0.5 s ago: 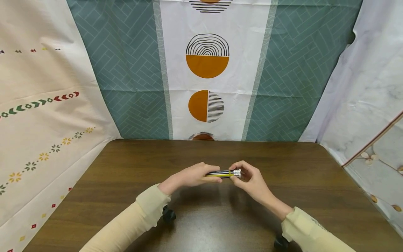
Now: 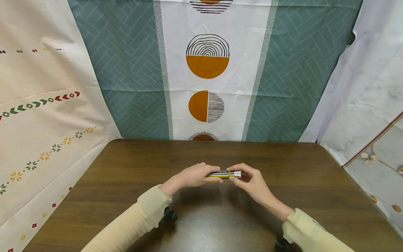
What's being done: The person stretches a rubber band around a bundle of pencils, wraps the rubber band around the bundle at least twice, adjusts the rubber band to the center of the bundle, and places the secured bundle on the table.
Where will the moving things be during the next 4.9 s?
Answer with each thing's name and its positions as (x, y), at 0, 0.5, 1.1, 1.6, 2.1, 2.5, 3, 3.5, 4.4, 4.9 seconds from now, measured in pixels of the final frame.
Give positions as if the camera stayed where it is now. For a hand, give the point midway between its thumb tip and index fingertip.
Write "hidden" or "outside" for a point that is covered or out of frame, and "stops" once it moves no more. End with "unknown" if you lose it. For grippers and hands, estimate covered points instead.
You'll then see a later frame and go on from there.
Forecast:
bundle of pencils: (217, 174) (218, 178) (223, 179) stops
right hand: (227, 175) (225, 180) (229, 180) (230, 178) (232, 180) (223, 179) (233, 181) (232, 180) (233, 180) (226, 177)

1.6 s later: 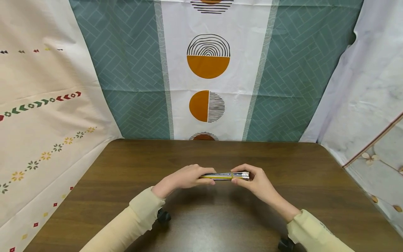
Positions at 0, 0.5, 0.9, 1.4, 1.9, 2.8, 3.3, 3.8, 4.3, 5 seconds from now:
bundle of pencils: (222, 176) (223, 177) (222, 178) (225, 179) (225, 178) (225, 179) (225, 177) (225, 174) (224, 169) (225, 165)
yellow rubber band: (232, 176) (233, 177) (228, 178) (231, 179) (231, 178) (228, 179) (228, 177) (225, 174) (224, 169) (226, 166)
left hand: (214, 183) (213, 182) (213, 183) (217, 184) (219, 182) (218, 184) (219, 182) (217, 178) (212, 170) (212, 166)
right hand: (231, 178) (233, 180) (224, 179) (234, 181) (233, 180) (233, 180) (226, 177) (229, 173) (238, 171) (241, 168)

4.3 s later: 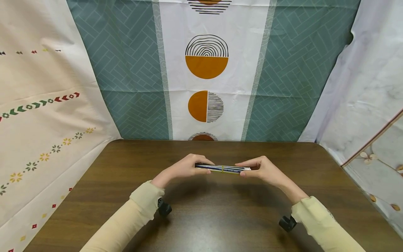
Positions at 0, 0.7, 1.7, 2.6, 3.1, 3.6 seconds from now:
left hand: (211, 170) (211, 166) (205, 164) (205, 169) stops
right hand: (237, 171) (239, 168) (243, 165) (243, 171) stops

